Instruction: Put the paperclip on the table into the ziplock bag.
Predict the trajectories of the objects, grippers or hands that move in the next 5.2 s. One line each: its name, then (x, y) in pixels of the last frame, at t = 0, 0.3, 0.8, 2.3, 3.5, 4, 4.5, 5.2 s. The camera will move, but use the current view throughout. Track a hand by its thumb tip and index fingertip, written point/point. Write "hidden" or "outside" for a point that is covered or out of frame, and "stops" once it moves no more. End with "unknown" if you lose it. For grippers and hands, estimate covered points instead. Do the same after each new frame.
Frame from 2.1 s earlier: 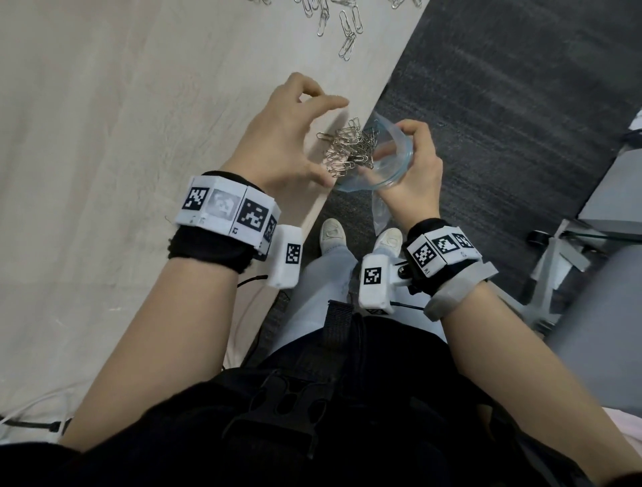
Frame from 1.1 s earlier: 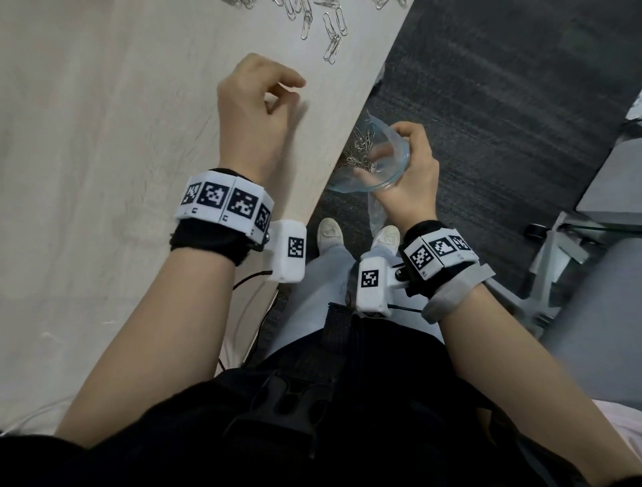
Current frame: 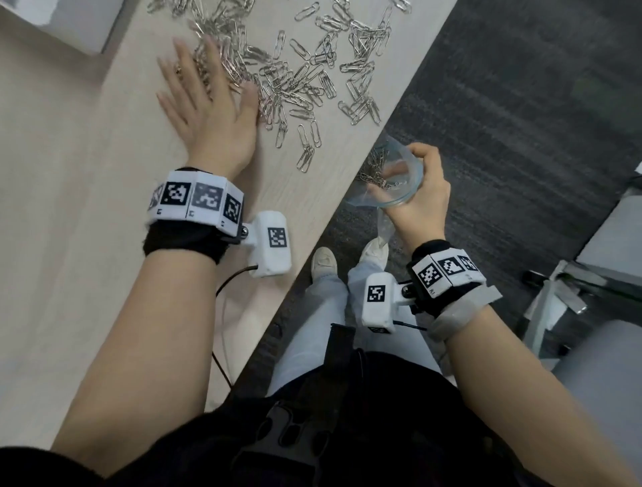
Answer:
clear ziplock bag: (387, 177) (393, 170) (402, 155) (386, 191) (387, 197) (452, 208) (485, 199) (436, 181)
pile of silver paper clips: (271, 70) (305, 75) (286, 65) (319, 126) (328, 143) stops
left hand: (252, 82)/(208, 41) (303, 101)/(262, 59) (226, 21)/outside (322, 174)/(323, 107) (348, 174)/(340, 161) (413, 163)/(401, 154) (458, 145)/(433, 171) (394, 135)/(379, 159)
right hand: (363, 183)/(399, 148) (369, 179)/(401, 140) (375, 161)/(412, 129) (364, 200)/(406, 169) (363, 205)/(409, 182) (439, 215)/(494, 201) (454, 210)/(522, 188) (413, 198)/(472, 172)

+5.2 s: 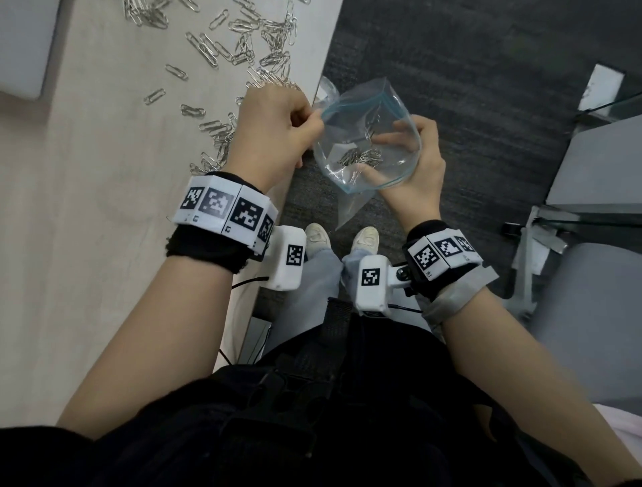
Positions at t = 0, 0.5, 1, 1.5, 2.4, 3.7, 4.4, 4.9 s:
clear ziplock bag: (367, 144) (347, 177) (323, 181) (325, 173) (325, 166) (323, 170) stops
pile of silver paper clips: (231, 110) (253, 144) (248, 149) (260, 147) (275, 138) (277, 157) (259, 176) (248, 71)
left hand: (317, 109)/(311, 135) (214, 115)/(187, 87) (257, 173)/(230, 116) (261, 183)/(259, 126) (301, 197)/(301, 100) (293, 179)/(295, 139) (269, 195)/(269, 140) (303, 171)/(301, 151)
right hand: (354, 165)/(398, 129) (340, 191)/(375, 163) (312, 191)/(339, 162) (310, 182)/(335, 151) (307, 177)/(335, 145) (309, 174)/(334, 146) (307, 180)/(332, 152) (306, 176)/(334, 151)

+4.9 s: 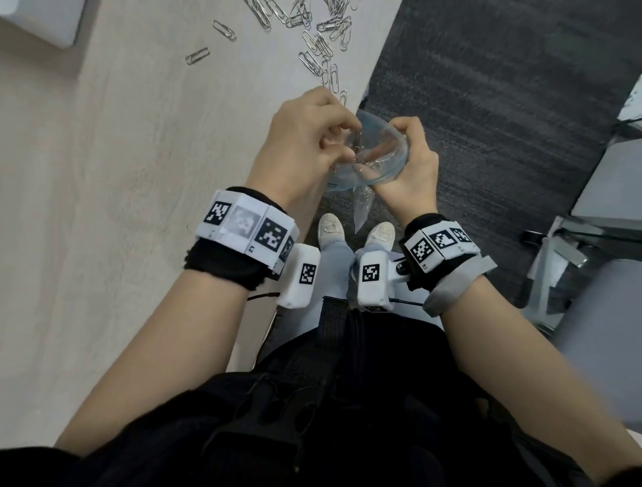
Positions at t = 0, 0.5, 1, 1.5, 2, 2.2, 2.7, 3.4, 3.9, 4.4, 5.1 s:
clear ziplock bag: (371, 159) (368, 156) (374, 147) (380, 126) (388, 107) (390, 101) (400, 80) (404, 74) (404, 77) (409, 79) (396, 106)
pile of silver paper clips: (319, 40) (319, 40) (319, 40) outside outside outside outside outside outside outside (298, 22)
left hand: (353, 153)/(353, 130) (337, 156)/(334, 138) (269, 57)/(257, 28) (322, 41)/outside outside outside outside outside outside outside (324, 13)/outside
right hand: (352, 159)/(385, 134) (348, 158)/(378, 134) (355, 146)/(389, 121) (359, 124)/(387, 102) (369, 109)/(398, 82) (371, 101)/(401, 76) (383, 80)/(416, 52) (382, 72)/(411, 52) (386, 74)/(417, 55) (393, 79)/(427, 55) (381, 104)/(415, 85)

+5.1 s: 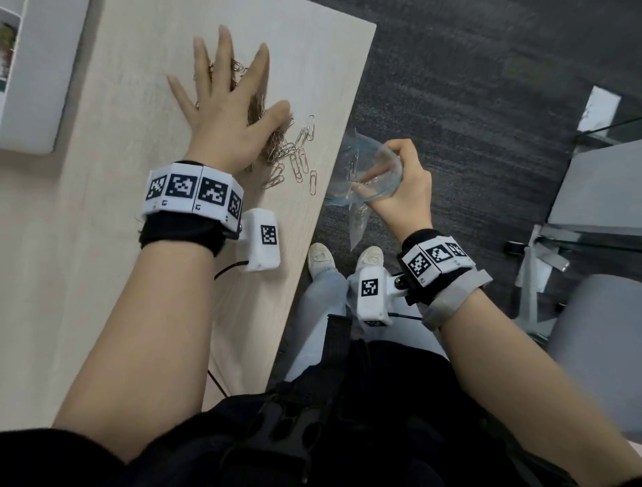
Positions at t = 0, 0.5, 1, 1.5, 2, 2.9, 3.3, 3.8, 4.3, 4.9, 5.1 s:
clear ziplock bag: (363, 177) (361, 189) (358, 196) (357, 201) stops
pile of silver paper clips: (263, 125) (286, 139) (272, 167) (290, 172) (292, 188) (294, 181) (300, 180) (281, 192) (290, 190) (313, 190) (319, 192)
left hand: (288, 105)/(266, 49) (336, 188)/(330, 120) (305, 207)/(292, 126) (318, 224)/(298, 117) (308, 176)/(307, 169) (323, 214)/(321, 157) (330, 200)/(325, 176) (289, 251)/(285, 141) (299, 229)/(298, 159) (319, 212)/(327, 171) (325, 209)/(333, 174)
right hand: (349, 178)/(379, 155) (351, 193)/(381, 168) (347, 203)/(374, 176) (345, 208)/(374, 181) (344, 204)/(375, 180) (345, 207)/(371, 182) (340, 205)/(373, 181) (339, 206)/(367, 180) (336, 209)/(366, 184) stops

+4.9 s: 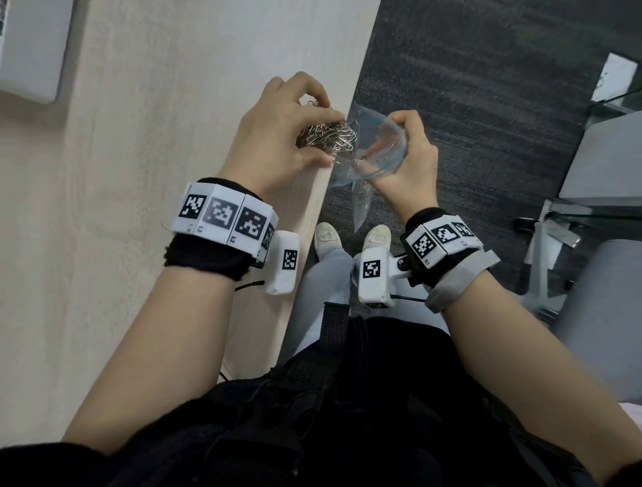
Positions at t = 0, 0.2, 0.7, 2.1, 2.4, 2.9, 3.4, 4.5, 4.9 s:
clear ziplock bag: (369, 153) (371, 152) (371, 159) (371, 155) (369, 155) (370, 155) (367, 157) (364, 164) (367, 166)
pile of silver paper clips: (328, 136) (335, 138) (340, 142) (335, 139) (318, 144) (333, 140) (305, 155) (304, 149) (345, 157)
left hand: (333, 161)/(342, 116) (340, 158)/(348, 120) (351, 165)/(359, 116) (342, 170)/(338, 96) (317, 186)/(306, 100) (343, 166)/(343, 125) (325, 135)/(328, 91) (305, 167)/(302, 134) (347, 158)/(348, 141)

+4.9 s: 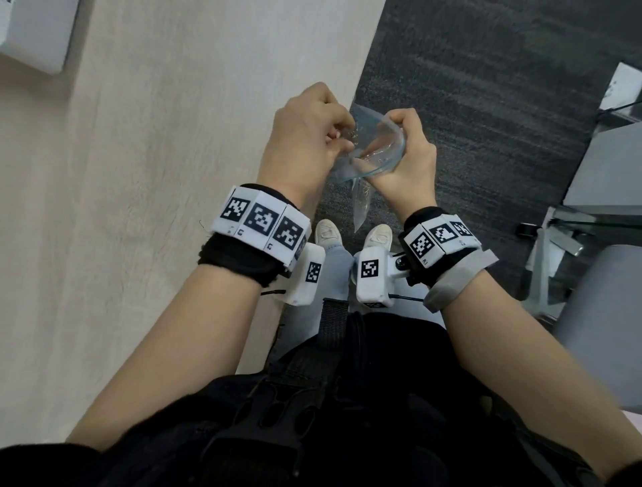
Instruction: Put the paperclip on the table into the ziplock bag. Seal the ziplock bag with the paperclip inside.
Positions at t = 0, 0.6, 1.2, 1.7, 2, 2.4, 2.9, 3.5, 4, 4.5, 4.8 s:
clear ziplock bag: (370, 152) (377, 153) (485, 140) (545, 85) (457, 125) (203, 228) outside outside outside outside outside
pile of silver paper clips: (348, 141) hidden hidden hidden (453, 185) (241, 297) outside (4, 413) (18, 380) (37, 350) (40, 345)
left hand: (351, 143)/(352, 125) (331, 119)/(347, 103) (460, 146)/(465, 151) (501, 76)/(525, 73) (435, 87)/(442, 89) (130, 281)/(67, 298) outside outside outside outside outside
right hand: (351, 154)/(383, 129) (371, 158)/(404, 135) (468, 147)/(530, 125) (555, 104)/(610, 6) outside/(469, 23) (211, 140)/(217, 150) outside outside outside outside outside

